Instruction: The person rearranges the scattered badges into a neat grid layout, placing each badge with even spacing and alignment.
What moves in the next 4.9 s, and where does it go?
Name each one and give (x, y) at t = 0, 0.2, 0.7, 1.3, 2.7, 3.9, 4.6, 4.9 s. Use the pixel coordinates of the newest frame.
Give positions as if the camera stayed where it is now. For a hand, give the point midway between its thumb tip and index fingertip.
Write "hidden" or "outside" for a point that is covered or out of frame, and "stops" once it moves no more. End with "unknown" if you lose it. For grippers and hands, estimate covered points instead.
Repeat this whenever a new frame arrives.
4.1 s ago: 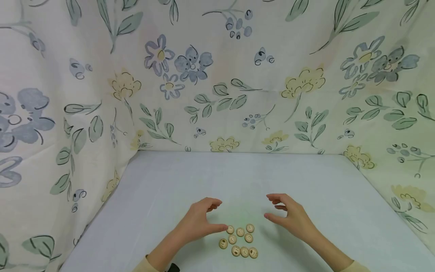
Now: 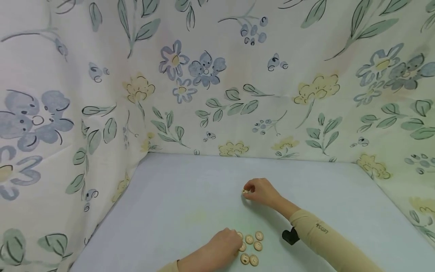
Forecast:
round wooden badge: (245, 193) (241, 183) (231, 172) stops
right hand: (243, 194) (240, 184) (231, 174) (229, 173) (238, 177) (261, 224) (260, 239) (259, 239)

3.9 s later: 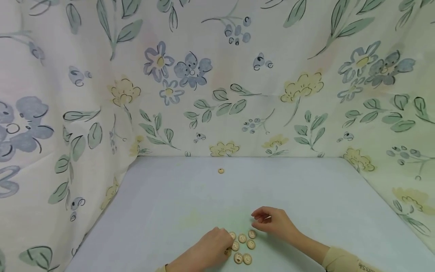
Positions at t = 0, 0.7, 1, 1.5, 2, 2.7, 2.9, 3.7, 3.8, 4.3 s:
round wooden badge: (252, 234) (252, 234) (252, 234) (251, 234) (251, 234) (252, 234) (251, 231) (249, 206) (248, 202) (242, 187)
right hand: (252, 222) (252, 237) (251, 237) (250, 237) (250, 237) (250, 236) (250, 235) (248, 208) (247, 204) (241, 188)

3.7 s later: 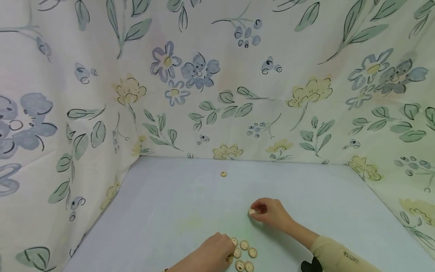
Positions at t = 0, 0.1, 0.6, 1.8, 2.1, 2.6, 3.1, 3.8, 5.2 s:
round wooden badge: (252, 212) (251, 207) (246, 191) (241, 175) stops
right hand: (252, 213) (251, 209) (245, 192) (242, 176) (241, 176) (242, 176) (242, 176) (246, 182) (255, 245)

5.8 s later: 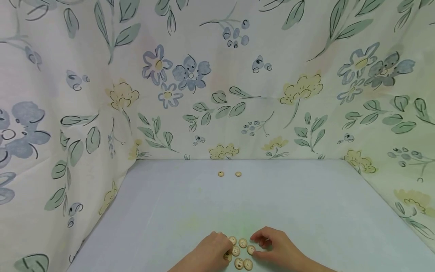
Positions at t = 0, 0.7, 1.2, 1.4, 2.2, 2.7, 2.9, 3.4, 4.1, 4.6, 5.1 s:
round wooden badge: (251, 249) (251, 249) (251, 249) (251, 250) (250, 249) (251, 239) (252, 228) (253, 201) (252, 178) (254, 174) (254, 174)
right hand: (252, 248) (251, 249) (250, 251) (250, 251) (249, 252) (250, 242) (251, 230) (252, 203) (252, 179) (255, 175) (255, 175)

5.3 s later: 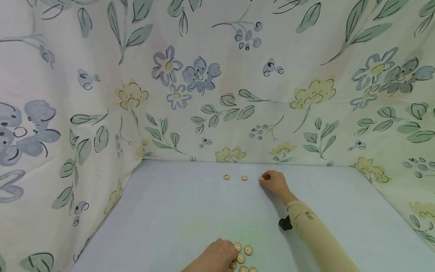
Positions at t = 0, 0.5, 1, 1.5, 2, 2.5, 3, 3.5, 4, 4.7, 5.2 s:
round wooden badge: (254, 270) (254, 270) (254, 270) (254, 270) (254, 270) (254, 270) (254, 270) (254, 271) outside (255, 266) (255, 253)
right hand: (262, 180) (262, 180) (264, 183) (260, 199) (256, 231) (255, 262) (252, 270) outside outside (252, 269) (252, 255)

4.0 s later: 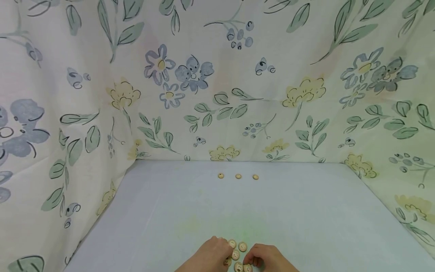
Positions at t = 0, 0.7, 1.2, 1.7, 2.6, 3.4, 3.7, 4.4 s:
round wooden badge: (247, 268) (249, 262) (248, 249) (241, 224) (222, 195) (217, 192) stops
right hand: (245, 271) (246, 265) (246, 251) (239, 227) (220, 196) (216, 193) (216, 193) (227, 200)

